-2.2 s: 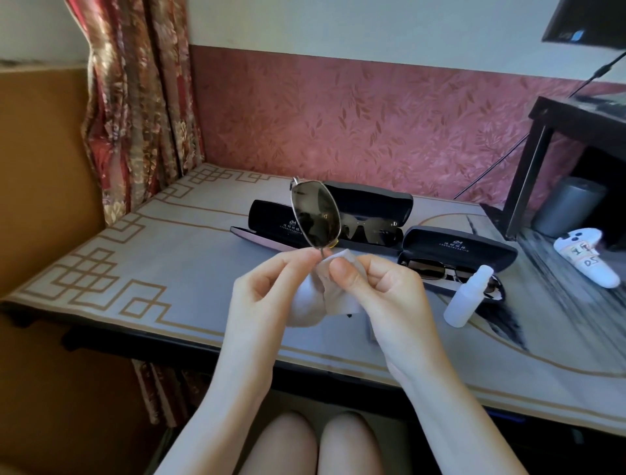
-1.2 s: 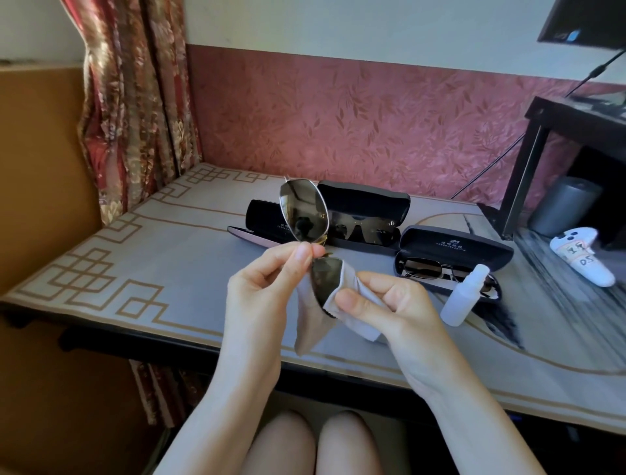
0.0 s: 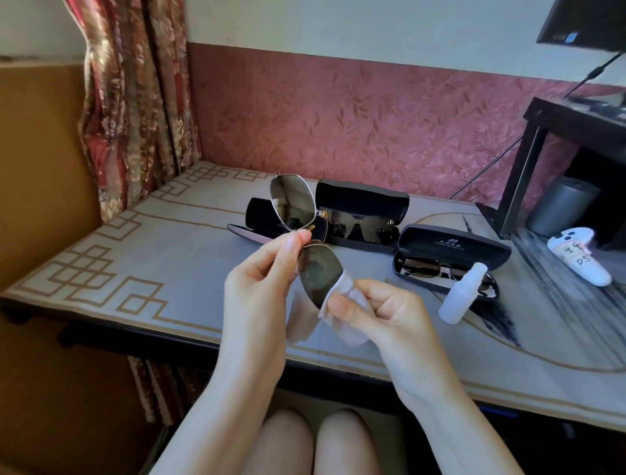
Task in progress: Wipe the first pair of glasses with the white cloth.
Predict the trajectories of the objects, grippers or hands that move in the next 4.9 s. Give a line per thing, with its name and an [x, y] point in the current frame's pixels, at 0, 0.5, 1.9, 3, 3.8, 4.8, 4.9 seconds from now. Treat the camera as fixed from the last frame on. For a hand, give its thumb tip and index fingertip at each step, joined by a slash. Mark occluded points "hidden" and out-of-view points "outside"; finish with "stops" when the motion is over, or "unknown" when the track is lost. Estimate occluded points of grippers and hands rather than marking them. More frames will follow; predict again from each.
thin metal-framed sunglasses: [307, 238] [321, 247] [319, 252] [320, 254] [315, 231] [340, 277] [341, 280]
white cleaning cloth: [332, 309] [326, 297] [338, 294] [331, 300] [337, 311] [330, 259] [333, 260]
left hand: [302, 240]/[322, 236] [318, 254]/[334, 252] [312, 258]/[332, 258] [314, 260]/[330, 259] [310, 232]/[332, 234] [336, 276]/[347, 290] [337, 280]/[349, 290]
right hand: [322, 299]/[325, 314] [319, 273]/[311, 266] [331, 265]/[317, 277] [328, 267]/[312, 278] [332, 310]/[326, 315] [327, 263]/[331, 275] [326, 267]/[331, 267]

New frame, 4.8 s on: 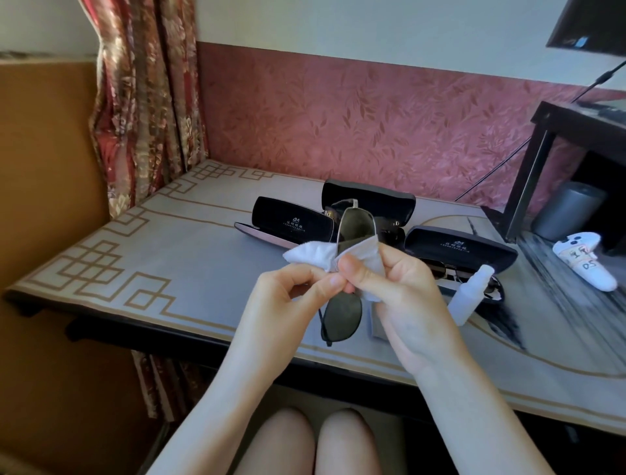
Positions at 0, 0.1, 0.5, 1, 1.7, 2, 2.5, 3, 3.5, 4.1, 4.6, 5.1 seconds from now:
thin metal-framed sunglasses: [349, 276] [351, 278] [361, 278] [362, 279] [361, 277] [364, 274] [360, 275] [356, 279] [356, 282] [352, 278] [345, 279] [348, 284]
white cleaning cloth: [339, 258] [343, 259] [348, 262] [351, 264] [348, 263] [353, 259] [360, 252] [366, 260] [361, 240] [355, 258] [363, 242] [364, 256]
left hand: [345, 275]/[356, 289] [347, 279]/[357, 289] [360, 284]/[324, 235] [362, 278]/[356, 277] [334, 276]/[344, 271] [308, 273]/[318, 251] [355, 278]/[354, 275] [349, 284]/[363, 283] [355, 287]/[364, 292] [353, 281]/[363, 272] [350, 285]/[356, 285] [344, 288]/[357, 281]
right hand: [337, 262]/[340, 273] [336, 266]/[340, 266] [354, 256]/[342, 254] [345, 246]/[340, 248] [359, 258]/[357, 265] [374, 236]/[368, 276] [353, 259]/[352, 259] [364, 251]/[354, 261] [364, 211]/[365, 243] [353, 256]/[341, 256] [381, 225]/[365, 232] [387, 244]/[366, 246]

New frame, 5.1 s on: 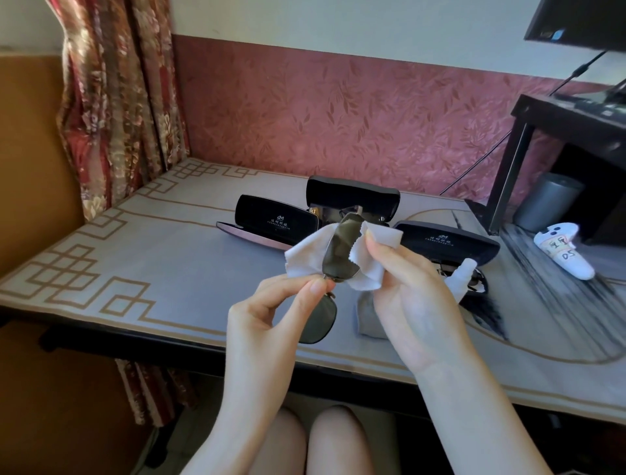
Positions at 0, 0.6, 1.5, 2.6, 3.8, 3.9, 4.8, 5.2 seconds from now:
thin metal-framed sunglasses: [330, 283] [327, 281] [329, 291] [325, 295] [309, 248] [310, 238] [326, 220] [319, 220]
white cleaning cloth: [345, 254] [336, 274] [322, 265] [342, 258] [341, 305] stops
left hand: [326, 288]/[338, 280] [320, 287]/[334, 285] [328, 296]/[339, 297] [321, 303]/[334, 295] [309, 246]/[312, 254] [308, 234]/[312, 242] [294, 268]/[274, 191] [285, 257]/[276, 201]
right hand: [368, 240]/[348, 244] [339, 279]/[325, 286] [319, 264]/[319, 266] [363, 232]/[340, 237] [373, 197]/[351, 196] [376, 202]/[357, 202] [397, 204]/[389, 197] [393, 209]/[379, 205]

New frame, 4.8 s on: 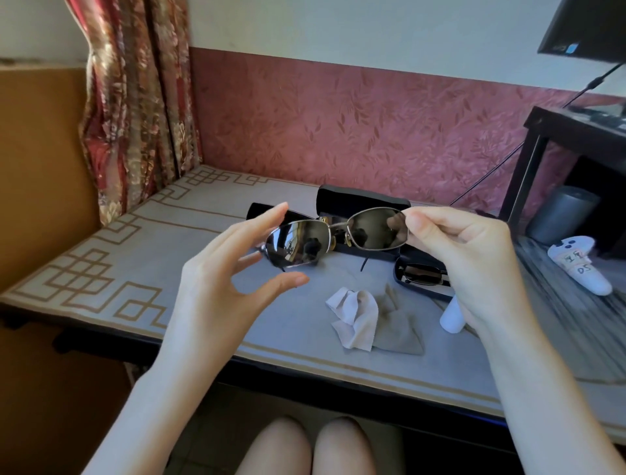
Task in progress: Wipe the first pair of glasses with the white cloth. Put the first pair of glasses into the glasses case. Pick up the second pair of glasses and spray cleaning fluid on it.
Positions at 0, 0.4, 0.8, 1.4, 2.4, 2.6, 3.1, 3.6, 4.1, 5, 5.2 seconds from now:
thin metal-framed sunglasses: [337, 231] [330, 231] [331, 233] [326, 238] [289, 222] [286, 215] [268, 232] [260, 238] [262, 236] [251, 235] [251, 235]
pink glasses case with black lining: [277, 221] [277, 221] [277, 221] [277, 221] [277, 221] [277, 221] [262, 228] [264, 232] [270, 235] stops
left hand: [306, 279]/[287, 203] [297, 268]/[289, 213] [301, 270]/[292, 215] [296, 278]/[288, 219] [277, 248]/[275, 207] [258, 242]/[241, 196] [250, 251]/[240, 220] [254, 263]/[238, 208] [258, 263]/[239, 210] [315, 241]/[317, 218] [326, 243]/[329, 222]
right hand: [409, 217]/[402, 210] [405, 222]/[392, 217] [404, 229]/[382, 230] [393, 240]/[376, 238] [303, 229]/[298, 228] [300, 222]/[294, 222] [289, 239]/[276, 239] [279, 240]/[271, 243] [287, 243]/[281, 240] [362, 228]/[358, 213] [363, 230]/[359, 222]

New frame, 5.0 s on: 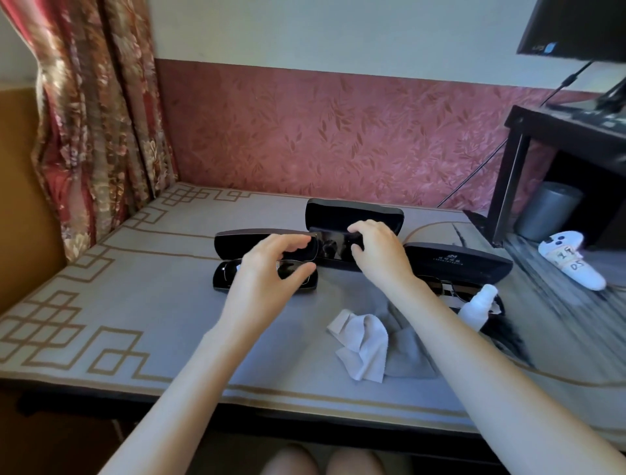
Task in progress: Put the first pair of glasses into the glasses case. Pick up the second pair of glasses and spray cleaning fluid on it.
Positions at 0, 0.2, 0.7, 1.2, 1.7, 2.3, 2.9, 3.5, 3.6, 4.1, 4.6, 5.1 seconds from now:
large black sunglasses: [345, 245] [345, 245] [365, 216] [351, 258] [342, 276] [344, 270] [347, 276] [398, 314] [401, 316] [374, 307] [371, 313] [368, 309]
small white spray bottle: [476, 309] [476, 309] [476, 309] [476, 309] [476, 309] [476, 309] [476, 309] [469, 316] [470, 317] [470, 321] [442, 322] [441, 325]
left hand: [310, 264]/[310, 239] [322, 264]/[323, 241] [323, 264]/[312, 213] [343, 297]/[324, 224] [324, 314]/[279, 227] [317, 305]/[277, 229] [311, 323]/[283, 236] [352, 349]/[318, 259] [352, 351]/[317, 260] [333, 350]/[303, 263] [332, 349]/[302, 263] [332, 343]/[300, 260]
right hand: [357, 242]/[350, 226] [357, 244]/[352, 235] [378, 219]/[372, 209] [356, 259]/[345, 247] [357, 312]/[359, 254] [365, 296]/[358, 238] [357, 308]/[359, 234] [451, 313]/[451, 303] [460, 303]/[456, 283] [451, 297]/[436, 244] [411, 301]/[418, 255] [417, 303]/[423, 250]

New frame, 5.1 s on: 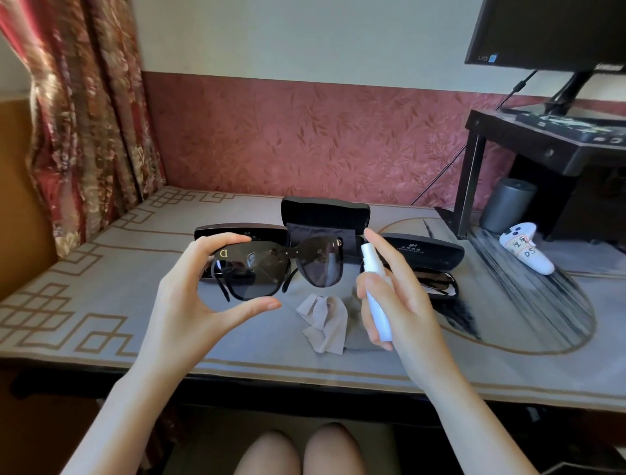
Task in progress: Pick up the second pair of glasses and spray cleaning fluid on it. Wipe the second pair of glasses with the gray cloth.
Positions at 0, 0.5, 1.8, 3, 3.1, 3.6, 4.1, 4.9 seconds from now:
large black sunglasses: [288, 261] [288, 261] [292, 263] [283, 262] [281, 260] [277, 261] [274, 260] [269, 260]
small white spray bottle: [377, 292] [367, 282] [328, 275] [400, 281] [416, 286] [424, 300] stops
gray cleaning cloth: [356, 327] [356, 327] [356, 327] [356, 327] [356, 327] [356, 327] [356, 327] [342, 327]
left hand: [279, 305]/[253, 238] [279, 305]/[250, 238] [290, 306]/[260, 239] [283, 305]/[246, 240] [281, 301]/[243, 241] [271, 303]/[238, 239] [268, 302]/[234, 240] [262, 303]/[229, 243]
right hand: [361, 277]/[364, 231] [351, 286]/[344, 246] [314, 285]/[297, 230] [389, 289]/[392, 243] [403, 290]/[410, 248] [420, 290]/[427, 260] [367, 307]/[366, 302] [340, 308]/[354, 298]

